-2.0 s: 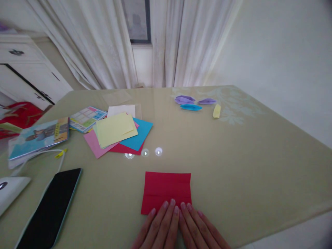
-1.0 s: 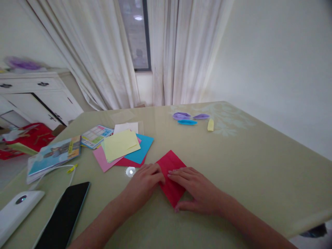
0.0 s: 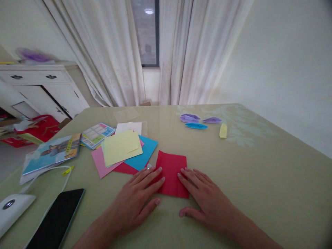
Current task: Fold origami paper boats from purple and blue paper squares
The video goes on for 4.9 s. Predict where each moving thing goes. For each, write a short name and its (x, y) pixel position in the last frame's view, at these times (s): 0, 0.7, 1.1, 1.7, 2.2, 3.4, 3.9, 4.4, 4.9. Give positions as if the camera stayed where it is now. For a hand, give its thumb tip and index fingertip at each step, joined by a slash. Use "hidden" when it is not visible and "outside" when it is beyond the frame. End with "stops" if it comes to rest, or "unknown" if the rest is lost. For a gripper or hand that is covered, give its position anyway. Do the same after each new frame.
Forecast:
red origami paper square: (172, 174) (165, 176) (168, 180) (169, 182) stops
left hand: (156, 197)/(165, 176) (165, 206)/(171, 193) (166, 220)/(171, 209) (158, 234)/(172, 213) (159, 234)/(172, 215) (165, 236)/(173, 218) (164, 238)/(172, 219) (160, 238)/(169, 225) (160, 236)/(170, 222)
right hand: (179, 216)/(177, 176) (179, 206)/(173, 182) (175, 210)/(176, 208) (176, 206)/(177, 208) (174, 206)/(178, 207) (182, 207)/(177, 206) (182, 211)/(177, 214) (183, 215)/(179, 215) (185, 214)/(179, 213)

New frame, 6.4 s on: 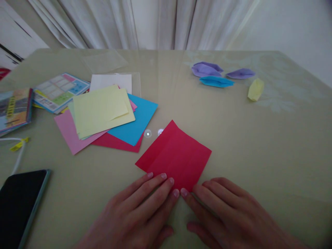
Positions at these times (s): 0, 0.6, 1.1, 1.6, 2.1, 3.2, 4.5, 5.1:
red origami paper square: (174, 158) (183, 170) (182, 167) (181, 177) (180, 172) stops
left hand: (171, 222)/(179, 195) (154, 202)/(168, 185) (182, 224)/(187, 201) (185, 221)/(188, 209) (187, 226)/(191, 212) (181, 223)/(191, 215) (180, 217)/(192, 209) (180, 218)/(189, 212)
right hand: (191, 215)/(187, 202) (182, 225)/(170, 209) (208, 219)/(194, 204) (206, 223)/(193, 201) (210, 229)/(199, 212) (214, 227)/(200, 215) (213, 237)/(198, 213) (213, 236)/(198, 214)

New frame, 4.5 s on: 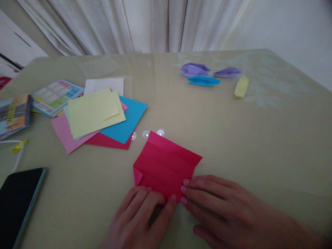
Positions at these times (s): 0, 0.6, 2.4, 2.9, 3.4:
right hand: (194, 223)/(182, 203) (194, 223)/(183, 204) (197, 221)/(188, 206) (198, 222)/(189, 208) (197, 222)/(187, 205)

